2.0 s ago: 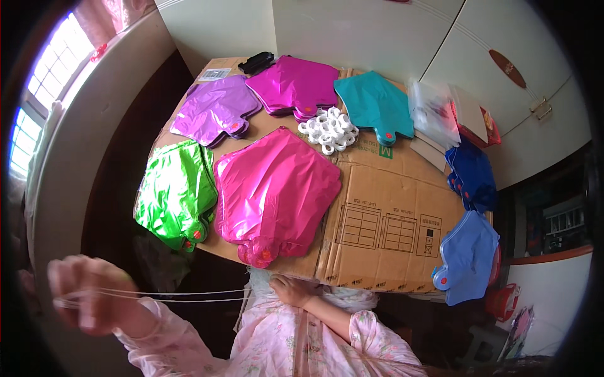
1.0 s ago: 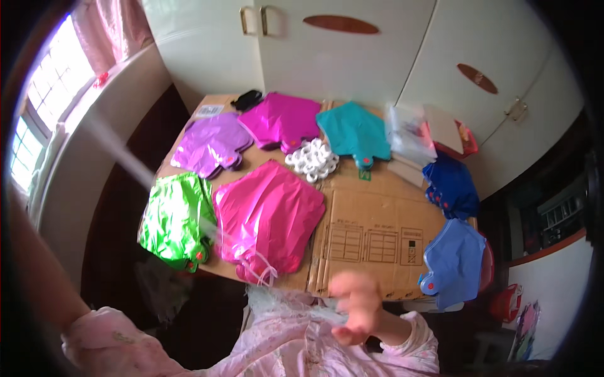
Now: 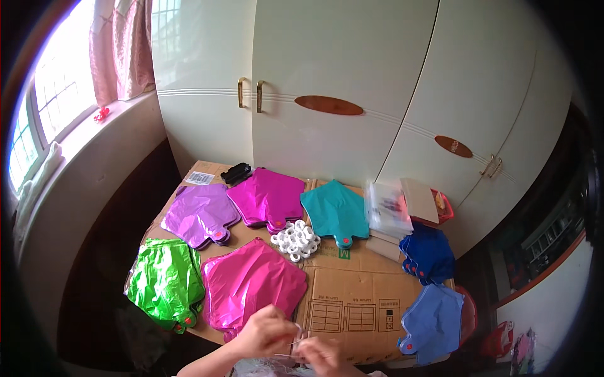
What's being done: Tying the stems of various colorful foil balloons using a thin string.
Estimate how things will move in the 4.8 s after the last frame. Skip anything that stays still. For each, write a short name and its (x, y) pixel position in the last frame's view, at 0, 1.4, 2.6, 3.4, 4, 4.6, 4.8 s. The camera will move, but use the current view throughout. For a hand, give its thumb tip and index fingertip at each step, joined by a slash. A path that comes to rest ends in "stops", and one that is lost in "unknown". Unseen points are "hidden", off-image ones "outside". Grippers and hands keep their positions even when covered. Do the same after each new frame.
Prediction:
thin white string: (296, 339) (273, 350) (244, 363) (111, 281) (251, 275) (309, 335) (290, 316)
left hand: (291, 337)/(298, 335) (273, 354)/(281, 348) (243, 370)/(243, 365) (88, 294)/(103, 277) (240, 283)/(257, 273) (292, 335)/(300, 334) (287, 330)/(295, 327)
right hand: (297, 346)/(295, 343) (279, 354)/(276, 351) (252, 374)/(248, 370) (258, 371)/(253, 367) (266, 333)/(267, 325) (312, 335)/(307, 332) (299, 334)/(295, 334)

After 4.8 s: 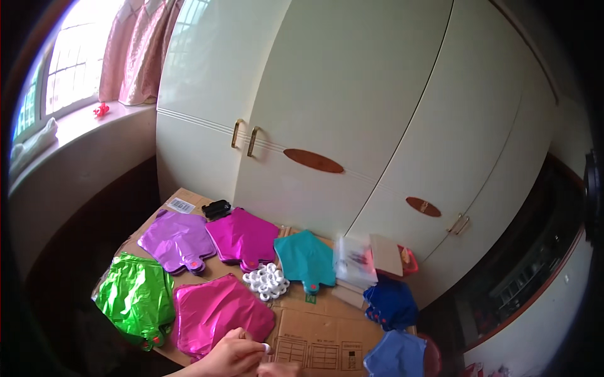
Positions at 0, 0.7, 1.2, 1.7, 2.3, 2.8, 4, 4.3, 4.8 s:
thin white string: (267, 349) (277, 367) (279, 357) (274, 339) (283, 343) (278, 348) (284, 335) (282, 317) (274, 274)
left hand: (263, 361)/(271, 359) (268, 362)/(274, 361) (276, 358)/(278, 357) (271, 344)/(278, 338) (272, 356)/(287, 341) (276, 354)/(283, 349) (281, 341)/(280, 329) (282, 315)/(280, 311) (274, 277)/(276, 275)
right hand: (274, 365)/(270, 365) (276, 363)/(275, 360) (283, 350)/(283, 347) (286, 357)/(290, 349) (283, 349)/(283, 339) (291, 350)/(282, 345) (291, 337)/(291, 332) (294, 334)/(295, 327) (300, 360)/(301, 351)

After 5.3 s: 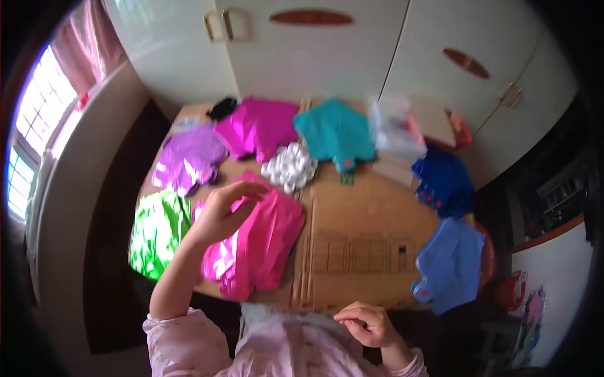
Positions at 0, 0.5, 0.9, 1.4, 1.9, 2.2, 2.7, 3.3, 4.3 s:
thin white string: hidden hidden hidden hidden hidden hidden (296, 334) (253, 339) (240, 339)
bundle of white strings: (293, 319) (287, 317) (276, 316) (286, 317) (288, 315) (297, 319) stops
left hand: (262, 209)/(270, 192) (255, 310)/(253, 298) (204, 299)/(201, 294) (239, 306)/(238, 296) (277, 315)/(278, 305) (289, 312)/(289, 301) (279, 341)/(280, 337) (244, 343)/(246, 340) (227, 339)/(230, 342)
right hand: (346, 320)/(339, 315) (316, 323)/(316, 313) (334, 326)/(335, 323) (328, 328)/(329, 321) (307, 310)/(301, 306) (300, 308)/(302, 296) (312, 334)/(313, 331) (338, 348)/(336, 336) (250, 342)/(250, 337)

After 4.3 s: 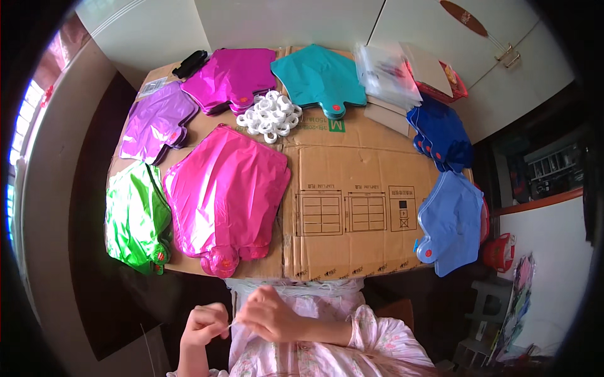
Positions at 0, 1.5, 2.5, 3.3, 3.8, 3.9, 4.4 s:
thin white string: (231, 325) (216, 316) hidden (254, 297) (284, 300) (265, 284) (237, 295)
left hand: (217, 327)/(221, 330) (203, 317)/(210, 322) unknown
right hand: (243, 326)/(241, 321) (254, 291)/(249, 290) (266, 327)/(258, 310) (272, 287)/(265, 282) (290, 291)/(287, 287) (283, 299)/(280, 296) (268, 311)/(264, 305)

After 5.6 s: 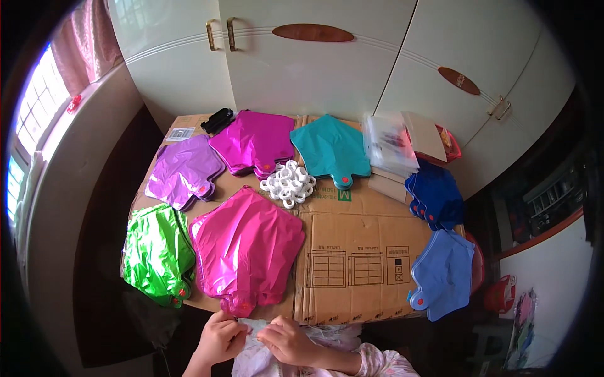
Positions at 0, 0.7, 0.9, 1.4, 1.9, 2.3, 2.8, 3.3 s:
thin white string: (250, 330) (245, 338) (238, 332) (234, 313) (282, 308) (286, 313) (292, 310) (286, 294)
left hand: (244, 336)/(249, 335) (242, 339)/(243, 342) (236, 336)/(243, 338) (230, 318)/(238, 320) (274, 310)/(282, 317) (282, 314)/(287, 320) (285, 310)/(290, 315) (282, 299)/(289, 299)
right hand: (261, 341)/(261, 337) (255, 340)/(250, 337) (254, 338)/(251, 336) (260, 344)/(255, 339) (286, 314)/(282, 304) (297, 311)/(293, 290) (300, 307)/(302, 304) (286, 307)/(286, 298)

